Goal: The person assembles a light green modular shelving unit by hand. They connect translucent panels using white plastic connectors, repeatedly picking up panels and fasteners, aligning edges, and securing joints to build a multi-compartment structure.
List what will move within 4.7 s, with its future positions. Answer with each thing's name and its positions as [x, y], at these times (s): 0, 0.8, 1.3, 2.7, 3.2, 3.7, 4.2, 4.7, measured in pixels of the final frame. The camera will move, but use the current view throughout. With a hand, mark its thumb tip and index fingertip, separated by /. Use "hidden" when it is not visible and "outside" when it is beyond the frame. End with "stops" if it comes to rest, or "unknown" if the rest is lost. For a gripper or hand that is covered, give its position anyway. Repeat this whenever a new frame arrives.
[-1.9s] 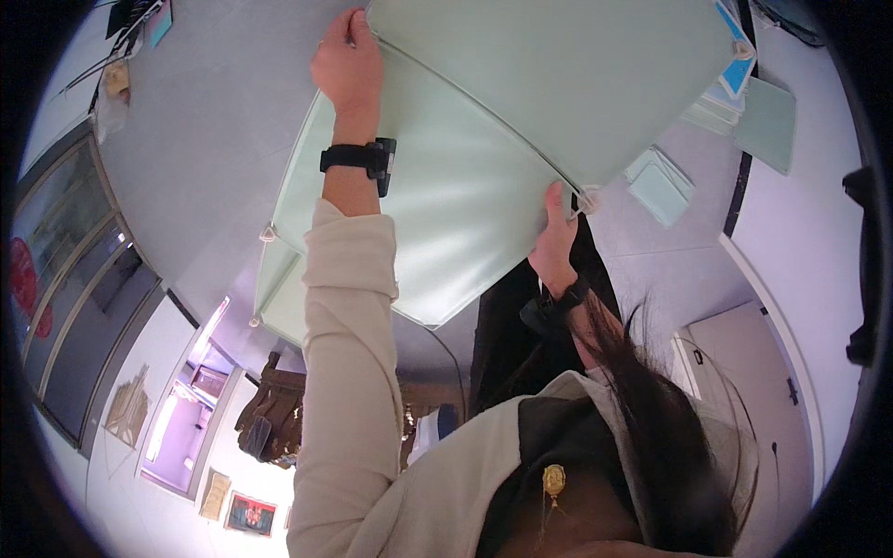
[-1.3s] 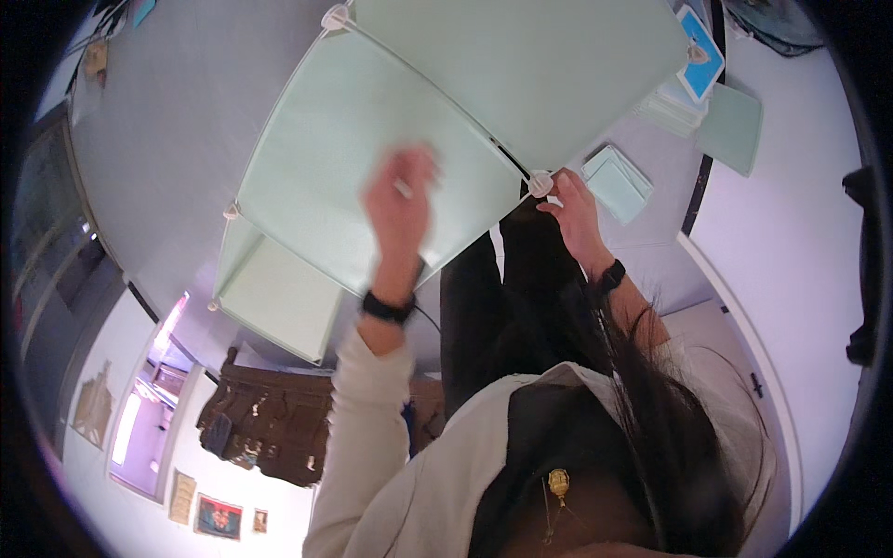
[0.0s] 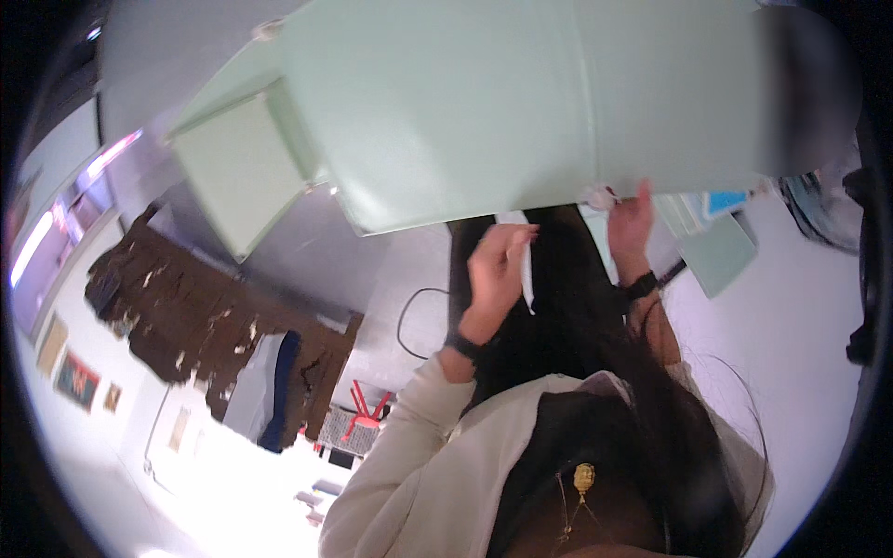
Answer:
light green modular shelving unit: [488, 126] [497, 134] [454, 101] [524, 77] stops
left hand: [521, 233]/[524, 222] [326, 152]/[328, 154] [341, 149]/[328, 155] [653, 233]/[631, 217] [675, 316]/[673, 318] [701, 266]/[701, 274] [712, 282]/[711, 289] [723, 325]/[722, 325]
right hand: [648, 179]/[628, 165] [615, 164]/[618, 156] [606, 159]/[594, 157] [772, 115]/[775, 101] [703, 21]/outside [655, 9]/outside [650, 7]/outside outside

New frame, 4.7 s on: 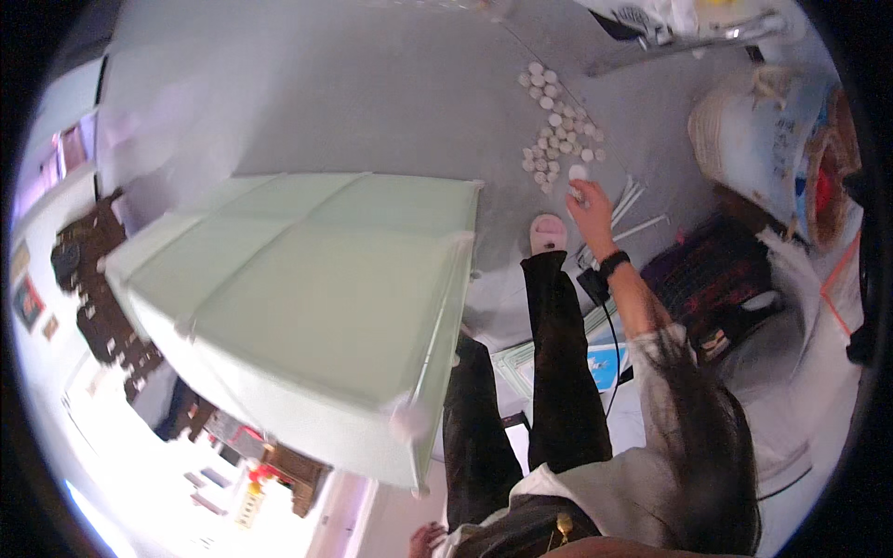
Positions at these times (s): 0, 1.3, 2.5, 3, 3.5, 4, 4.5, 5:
white round plastic connector: hidden [264, 410] [207, 379] stops
handful of white round connectors: [576, 180] [273, 445] stops
left hand: [427, 524]/[436, 522] [282, 434]/[286, 427] [200, 380]/[208, 372] stops
right hand: [571, 196]/[574, 182] [261, 413]/[256, 393] [202, 381]/[208, 372] [205, 380]/[212, 374] [218, 382]/[224, 380] [217, 384]/[221, 380] stops

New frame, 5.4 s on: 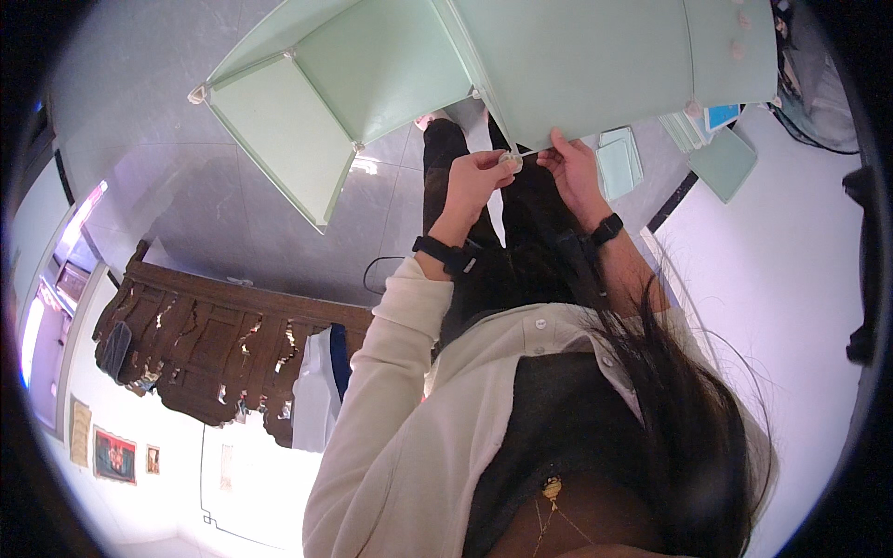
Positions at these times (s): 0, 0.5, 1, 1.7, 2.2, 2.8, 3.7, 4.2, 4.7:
light green modular shelving unit: [502, 67] [502, 67] [502, 67] [502, 67] [502, 67] [523, 56] [515, 54] [541, 45] [545, 38]
white round plastic connector: [511, 162] [511, 161] [510, 162] [517, 162] [525, 165] [531, 143] [523, 140] [538, 144] [534, 138]
left hand: [514, 162]/[509, 157] [517, 160]/[517, 159] [515, 161]/[516, 157] [515, 155]/[514, 155] [457, 119]/[447, 130] outside outside [477, 137]/[472, 116] [454, 130]/[459, 106]
right hand: [557, 130]/[550, 137] [557, 131]/[549, 134] [557, 132]/[550, 134] [553, 132]/[544, 134] [539, 144]/[525, 142] [549, 141]/[527, 130] [531, 126]/[512, 123] [678, 132]/[649, 114] [777, 90]/[783, 93]

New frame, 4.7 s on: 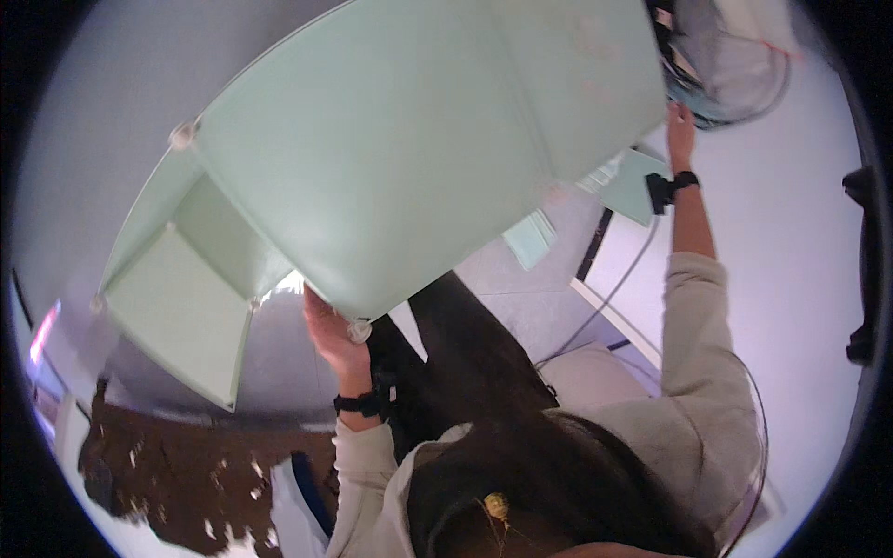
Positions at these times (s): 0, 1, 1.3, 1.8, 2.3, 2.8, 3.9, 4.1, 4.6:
light green modular shelving unit: [384, 167] [389, 210] [389, 197] [361, 165] [354, 151] [366, 151] [400, 92] stops
white round plastic connector: [359, 331] [341, 321] [341, 335] [337, 362] [331, 364] [346, 360] [451, 337] [451, 337] hidden
left hand: [306, 310]/[313, 274] [310, 296]/[337, 275] [308, 297]/[327, 270] [377, 318]/[360, 306] [382, 311]/[369, 305] [382, 317]/[363, 316] [517, 288]/[502, 279] [515, 257]/[500, 250] [531, 286]/[520, 286]
right hand: [673, 106]/[680, 104] [673, 103]/[675, 94] [669, 101]/[671, 92] [458, 127]/[448, 105] [187, 105]/[200, 95] [196, 129]/[191, 90] [596, 250]/[588, 251] [624, 240]/[618, 241] [652, 235]/[653, 233]

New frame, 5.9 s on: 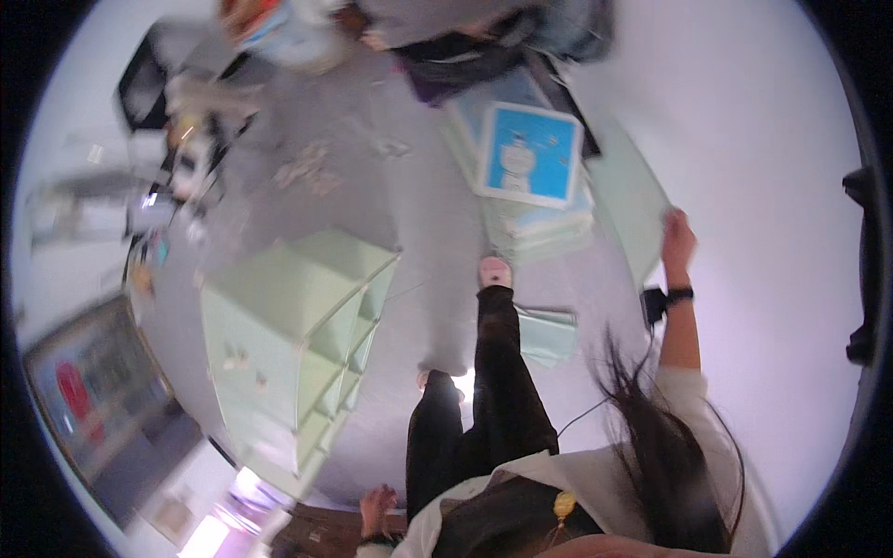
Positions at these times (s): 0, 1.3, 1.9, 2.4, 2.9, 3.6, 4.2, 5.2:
light green square panel: [631, 198] [309, 467] [290, 438] [290, 439] [292, 437] [292, 437] [289, 444] [283, 448]
left hand: [385, 490]/[389, 488] [309, 510]/[310, 504] [280, 467]/[284, 464] [279, 467]/[284, 462] [280, 465]/[284, 460] [245, 456]/[241, 452] [245, 451]/[245, 447] [232, 412]/[231, 403]
right hand: [670, 219]/[671, 214] [288, 461]/[292, 454] [280, 451]/[281, 441] [283, 451]/[283, 442] [286, 450]/[286, 440] [291, 450]/[291, 442] [298, 450]/[298, 441] [291, 453]/[287, 448]

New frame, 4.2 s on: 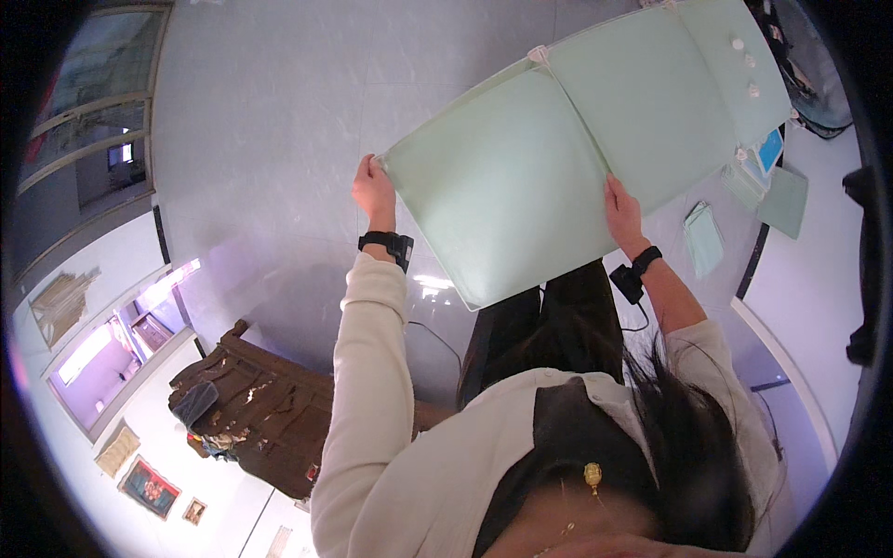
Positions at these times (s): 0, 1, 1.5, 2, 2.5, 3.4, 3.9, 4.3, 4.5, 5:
left hand: [373, 161]/[371, 156] [523, 55]/[520, 46] [510, 68]/[517, 51] [508, 80]/[499, 51] [334, 172]/[344, 160] [350, 134]/[360, 127] [567, 243]/[576, 201] [561, 241]/[579, 202] [608, 273]/[601, 248] [598, 239]/[599, 229]
right hand: [607, 189]/[606, 177] [589, 188]/[589, 175] [585, 182]/[586, 169] [601, 181]/[600, 171] [555, 34]/[551, 29] [519, 45]/[519, 52] [529, 61]/[521, 50] [531, 68]/[515, 54] [601, 108]/[596, 98] [619, 230]/[615, 226]

